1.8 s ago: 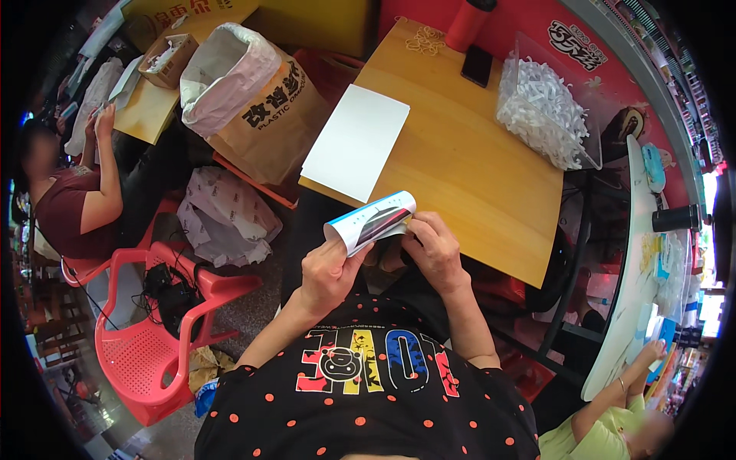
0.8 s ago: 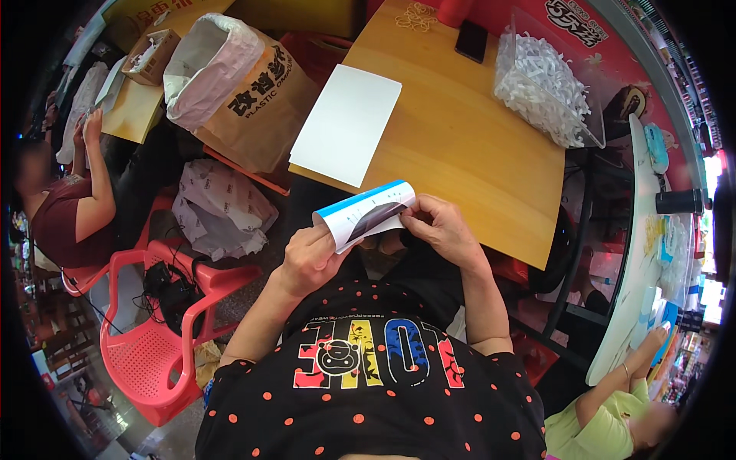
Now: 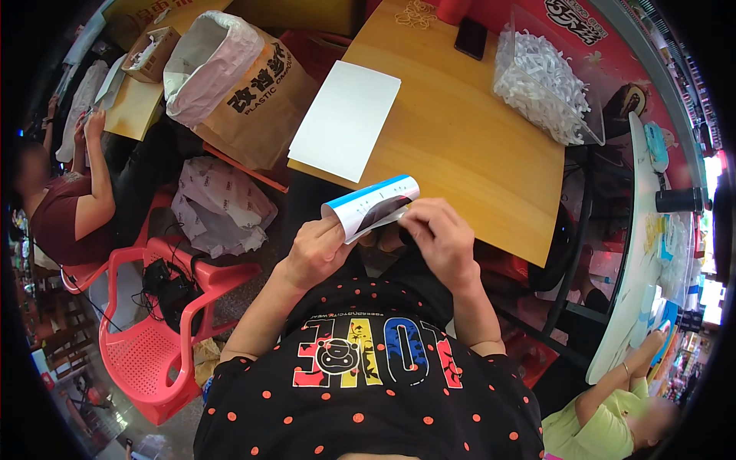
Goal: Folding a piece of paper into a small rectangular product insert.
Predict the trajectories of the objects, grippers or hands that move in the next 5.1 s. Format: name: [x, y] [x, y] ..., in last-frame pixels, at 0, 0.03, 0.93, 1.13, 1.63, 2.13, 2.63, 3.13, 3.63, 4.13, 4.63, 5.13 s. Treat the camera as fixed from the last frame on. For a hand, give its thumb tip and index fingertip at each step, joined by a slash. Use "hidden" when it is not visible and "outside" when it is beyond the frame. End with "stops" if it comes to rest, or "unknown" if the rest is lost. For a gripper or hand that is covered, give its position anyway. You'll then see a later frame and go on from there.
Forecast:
printed umbrella paper sheet: [370, 207] [372, 207] [367, 194] [369, 193] [367, 196] [376, 197] [384, 200] [190, 124] hidden hidden hidden hidden
printed umbrella paper sheet: [345, 120] [345, 120] [345, 120] [345, 120] [345, 120] [345, 120] [345, 120] [345, 120] [345, 120] [343, 120] [320, 229] [359, 240]
left hand: [360, 232]/[361, 216] [360, 232]/[362, 215] [339, 195]/[355, 195] [341, 194]/[358, 194] [345, 202]/[357, 201] [370, 207]/[370, 201] [352, 208]/[369, 212] [169, 166]/[184, 174] [195, 122]/[200, 114] [290, 224]/[297, 219] [296, 199]/[317, 187] [346, 262]/[363, 254]
right hand: [405, 223]/[408, 218] [402, 224]/[405, 222] [487, 154]/[488, 154] [415, 205]/[424, 198] [418, 197]/[421, 191] [399, 204]/[400, 194] [415, 201]/[409, 205] [468, 187]/[446, 181] [371, 187]/[374, 159] [363, 175]/[358, 168] [379, 274]/[367, 266] [402, 224]/[395, 225]

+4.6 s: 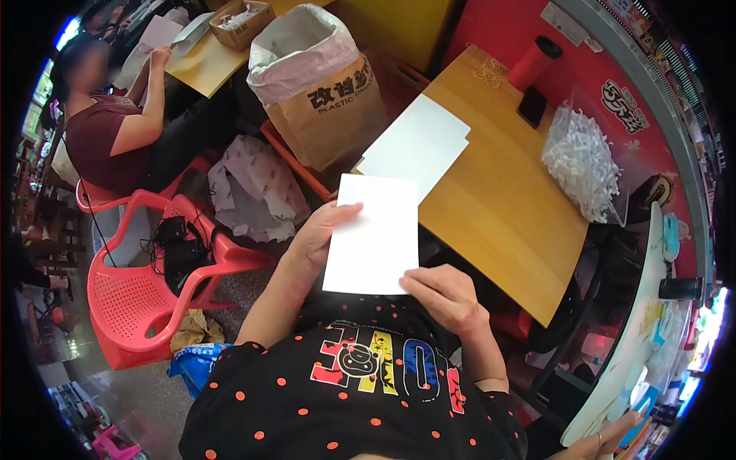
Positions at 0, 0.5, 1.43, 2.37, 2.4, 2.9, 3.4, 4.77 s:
printed umbrella paper sheet: [373, 235] [406, 254] [421, 228] [413, 229] [414, 229] [410, 229] [400, 227] [404, 223]
left hand: [357, 201]/[376, 198] [389, 271]/[408, 266] [395, 244]/[407, 235] [390, 231]/[402, 234] [389, 229]/[402, 232] [386, 233]/[399, 228] [375, 226]/[388, 229] [387, 228]/[397, 226]
right hand: [416, 289]/[411, 277] [445, 251]/[438, 251] [454, 236]/[457, 239] [446, 237]/[455, 239] [445, 238]/[455, 240] [444, 235]/[444, 235] [431, 238]/[431, 233] [438, 240]/[443, 230]

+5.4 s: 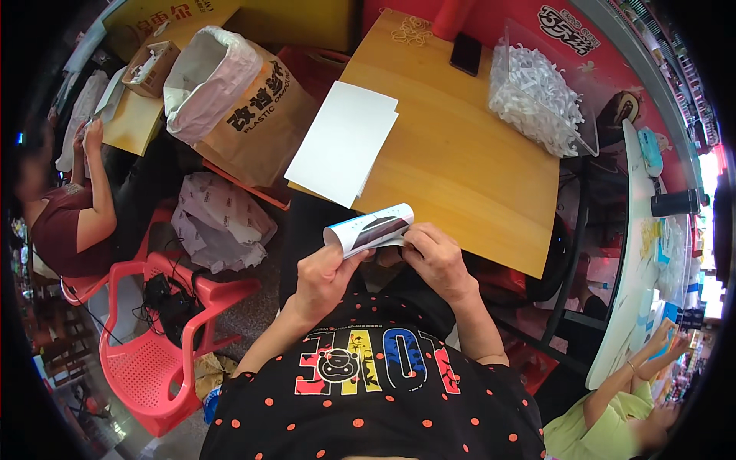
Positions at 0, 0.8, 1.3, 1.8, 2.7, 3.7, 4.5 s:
printed umbrella paper sheet: [369, 230] [383, 229] [385, 234] [386, 237] [399, 234] [398, 214] [404, 221]
left hand: [355, 252]/[359, 238] [374, 254]/[373, 240] [373, 260]/[374, 247] [373, 264]/[376, 251] [384, 260]/[390, 244] [370, 215]/[383, 214] [383, 231]/[391, 227]
right hand: [408, 248]/[410, 241] [421, 242]/[426, 240] [434, 236]/[430, 232] [420, 242]/[424, 245] [418, 283]/[420, 279] [438, 233]/[447, 228] [426, 230]/[422, 221]

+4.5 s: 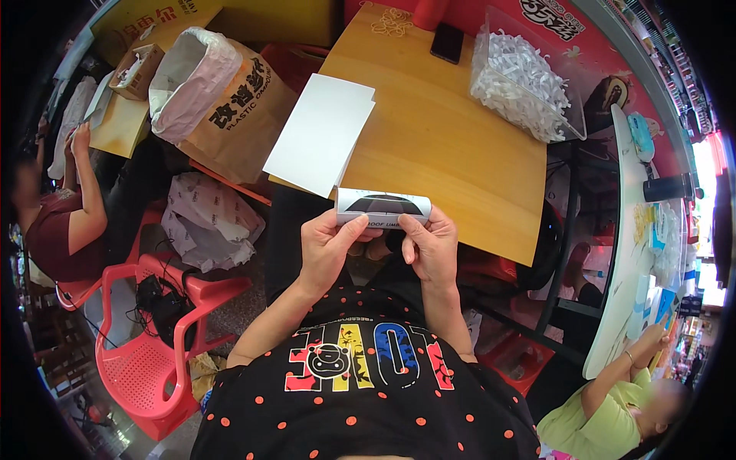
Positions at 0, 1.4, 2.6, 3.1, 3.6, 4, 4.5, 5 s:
printed umbrella paper sheet: [383, 208] [136, 73] hidden hidden hidden hidden hidden hidden
printed umbrella paper sheet: [320, 133] [320, 133] [314, 214] [343, 229] [345, 219] [343, 218] [347, 226] [341, 219]
left hand: [361, 219]/[370, 215] [143, 97]/[140, 101] [289, 224]/[292, 193] [310, 249]/[335, 244] [323, 246]/[332, 237] [310, 235]/[329, 223] [313, 238]/[328, 234] [319, 236]/[331, 223]
right hand: [405, 217]/[402, 208] [392, 214]/[383, 209] [368, 244]/[363, 239] [377, 212]/[372, 213] [385, 218]/[386, 213] [380, 217]/[386, 216] [381, 224]/[388, 222] [376, 218]/[385, 218]

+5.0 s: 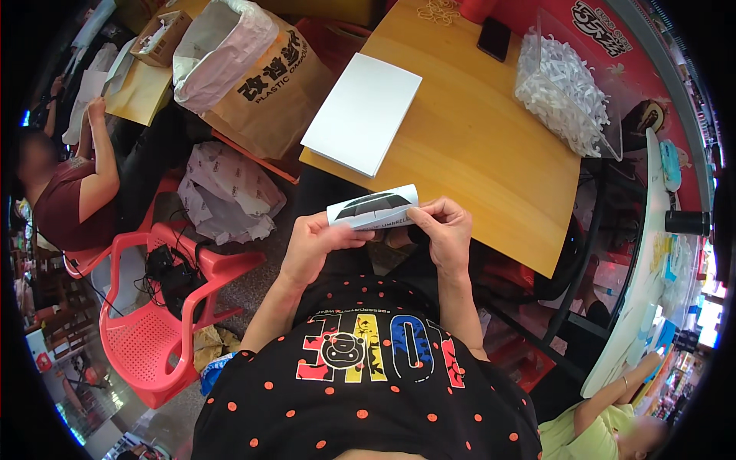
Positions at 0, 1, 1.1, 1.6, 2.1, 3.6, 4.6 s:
left hand: [350, 227]/[363, 214] [352, 215]/[362, 209] [351, 214]/[362, 208] [350, 215]/[363, 212] [352, 219]/[362, 213] [368, 233]/[375, 219] [367, 243]/[367, 233]
right hand: [411, 213]/[420, 215] [410, 211]/[412, 204] [413, 209]/[412, 205] [400, 220]/[396, 212] [400, 219]/[397, 219] [414, 234]/[418, 228] [416, 234]/[419, 230]

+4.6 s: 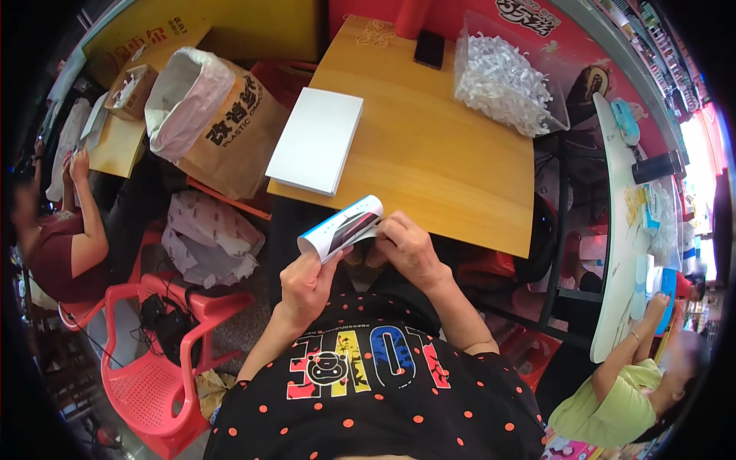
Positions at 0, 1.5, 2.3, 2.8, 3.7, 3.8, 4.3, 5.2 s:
printed umbrella paper sheet: [340, 229] [351, 238] [358, 243] [337, 213] [347, 217] [352, 217] [349, 216] [154, 132]
white adhesive backing strip: hidden [380, 247] [432, 213] hidden hidden hidden hidden hidden
left hand: [337, 253]/[335, 243] [344, 263]/[343, 252] [348, 262]/[348, 252] [310, 223]/[323, 218] [325, 226]/[335, 219] [334, 227]/[341, 219] [342, 223]/[340, 220] [135, 157]/[145, 189]
right hand: [381, 238]/[383, 233] [392, 250]/[395, 252] [478, 181]/[480, 180] [452, 161]/[452, 158] [371, 219]/[372, 208] [364, 220]/[368, 211] [375, 214]/[370, 216] [400, 208]/[388, 213]

